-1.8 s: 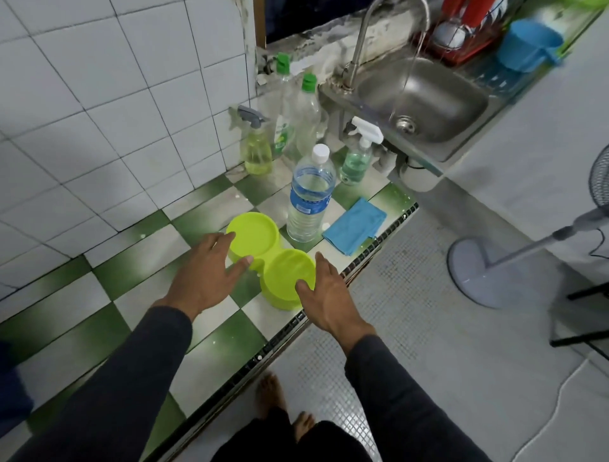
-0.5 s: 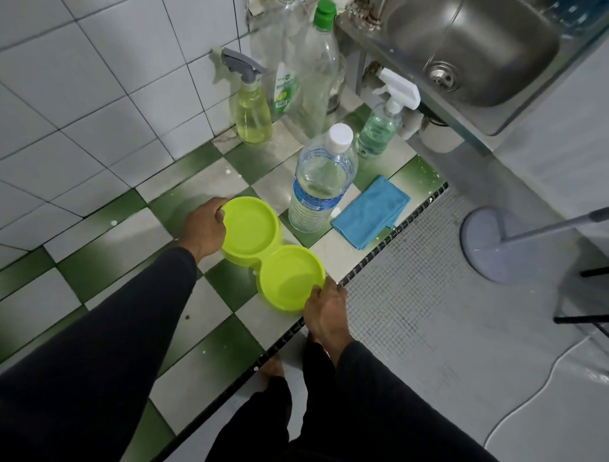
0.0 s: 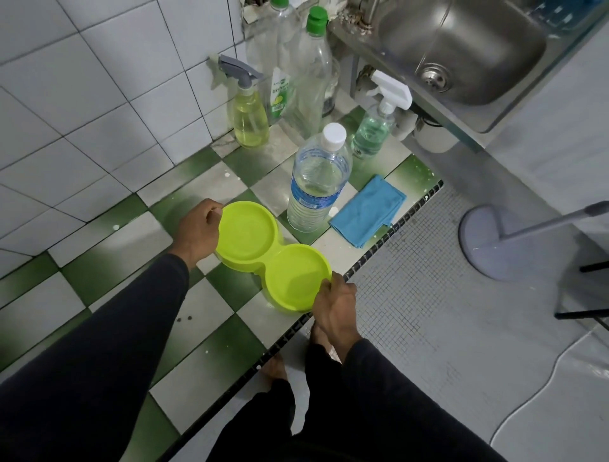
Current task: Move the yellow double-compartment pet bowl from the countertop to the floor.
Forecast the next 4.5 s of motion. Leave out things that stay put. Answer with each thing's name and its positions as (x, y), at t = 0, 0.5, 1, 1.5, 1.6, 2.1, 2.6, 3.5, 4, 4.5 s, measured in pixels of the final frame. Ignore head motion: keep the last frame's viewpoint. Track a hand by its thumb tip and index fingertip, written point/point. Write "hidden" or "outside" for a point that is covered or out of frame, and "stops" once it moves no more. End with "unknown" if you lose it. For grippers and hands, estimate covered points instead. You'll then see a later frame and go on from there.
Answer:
yellow-green double pet bowl: (272, 255) (270, 254) (241, 253) (220, 249) (214, 248) (162, 240) outside hidden hidden hidden
left hand: (213, 214)/(221, 217) (191, 218)/(197, 226) (140, 225)/(164, 229) (87, 227)/(111, 229) (72, 229)/(96, 228) outside/(3, 277) outside unknown
right hand: (326, 281)/(326, 286) (343, 249)/(337, 243) (325, 227)/(319, 220) (319, 204)/(311, 196) (316, 198)/(308, 191) (262, 143)/(247, 144) (47, 108)/outside unknown

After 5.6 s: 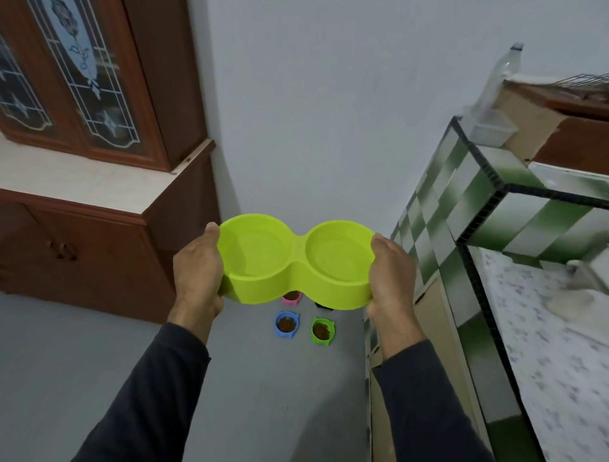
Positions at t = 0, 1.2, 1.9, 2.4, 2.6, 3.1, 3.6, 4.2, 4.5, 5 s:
yellow-green double pet bowl: (298, 259) (259, 170) (250, 202) (252, 245) (251, 259) (247, 281) (248, 292) (248, 300) stops
left hand: (213, 219)/(221, 240) (202, 168)/(218, 170) (208, 207)/(221, 209) (220, 254)/(228, 251) (221, 269)/(229, 265) (221, 293)/(228, 289) (228, 304)/(233, 302) (233, 314)/(233, 314) stops
right hand: (377, 237)/(372, 232) (296, 156)/(290, 153) (274, 188)/(269, 186) (269, 229)/(265, 228) (266, 243)/(263, 242) (258, 265)/(255, 265) (256, 277)/(253, 276) (255, 282)/(253, 282) stops

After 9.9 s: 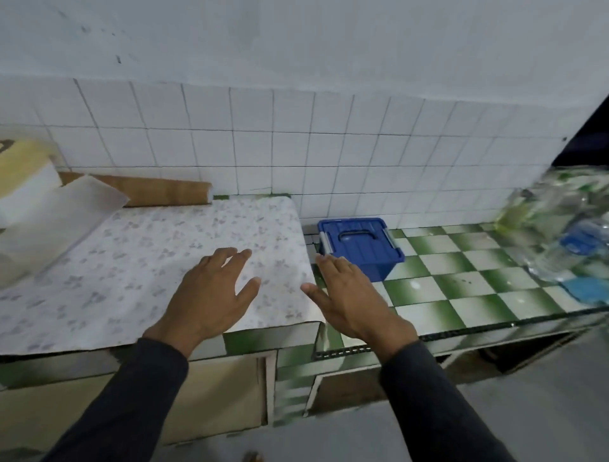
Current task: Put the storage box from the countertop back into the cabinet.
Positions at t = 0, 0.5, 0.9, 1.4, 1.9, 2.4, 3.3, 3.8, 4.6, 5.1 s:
blue storage box with handle: (360, 246) (360, 246) (360, 246) (360, 246) (360, 246) (358, 245) (358, 246) (361, 245) (402, 273) (433, 314)
left hand: (256, 275)/(247, 247) (341, 246)/(333, 229) (350, 228)/(338, 214) (355, 228)/(340, 216) (355, 227)/(335, 218) (343, 237)/(327, 227) (341, 236)/(326, 227) (342, 235)/(327, 224) (382, 264)/(361, 249) (411, 305)/(386, 285)
right hand: (304, 282)/(318, 253) (388, 256)/(401, 236) (393, 234)/(403, 220) (392, 231)/(399, 220) (388, 231)/(392, 220) (379, 233)/(383, 221) (379, 234)/(383, 219) (383, 231)/(388, 217) (432, 255)/(433, 238) (468, 296)/(467, 272)

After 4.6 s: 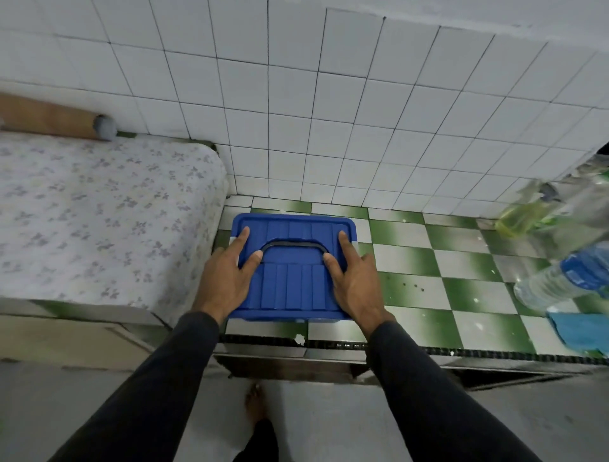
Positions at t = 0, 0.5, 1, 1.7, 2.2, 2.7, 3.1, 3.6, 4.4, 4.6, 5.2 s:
blue storage box with handle: (292, 267) (295, 336) (269, 420) (272, 451) (275, 419) (276, 401) (276, 388) (275, 370) (278, 345) (278, 346) (282, 354)
left hand: (258, 251)/(243, 226) (254, 315)/(237, 282) (225, 396)/(211, 352) (235, 435)/(221, 401) (251, 411)/(241, 387) (257, 391)/(250, 374) (258, 378)/(250, 362) (259, 360)/(252, 345) (264, 333)/(258, 321) (267, 338)/(259, 324) (271, 351)/(264, 336)
right hand: (327, 253)/(345, 229) (337, 319)/(358, 286) (315, 407)/(344, 364) (307, 436)/(325, 402) (299, 411)/(313, 387) (294, 393)/(305, 377) (293, 380)/(303, 365) (291, 362)/(302, 348) (295, 336)/(305, 326) (295, 338)/(304, 328) (292, 350)/(300, 337)

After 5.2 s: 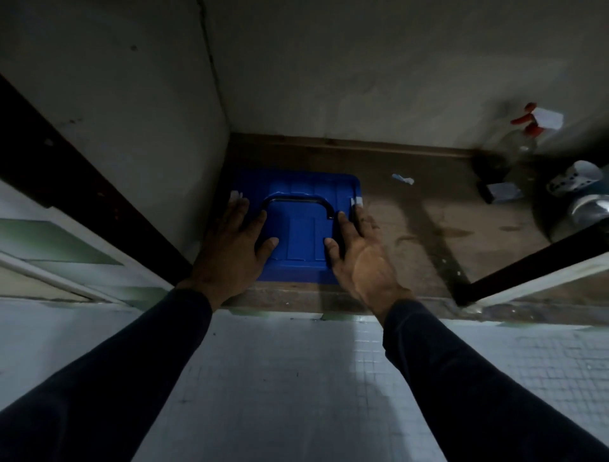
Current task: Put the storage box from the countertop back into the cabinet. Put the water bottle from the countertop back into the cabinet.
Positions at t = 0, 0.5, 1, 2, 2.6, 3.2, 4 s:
left hand: (276, 234)/(260, 209) (262, 343)/(241, 293) unknown
right hand: (328, 235)/(344, 209) (340, 335)/(365, 282) unknown

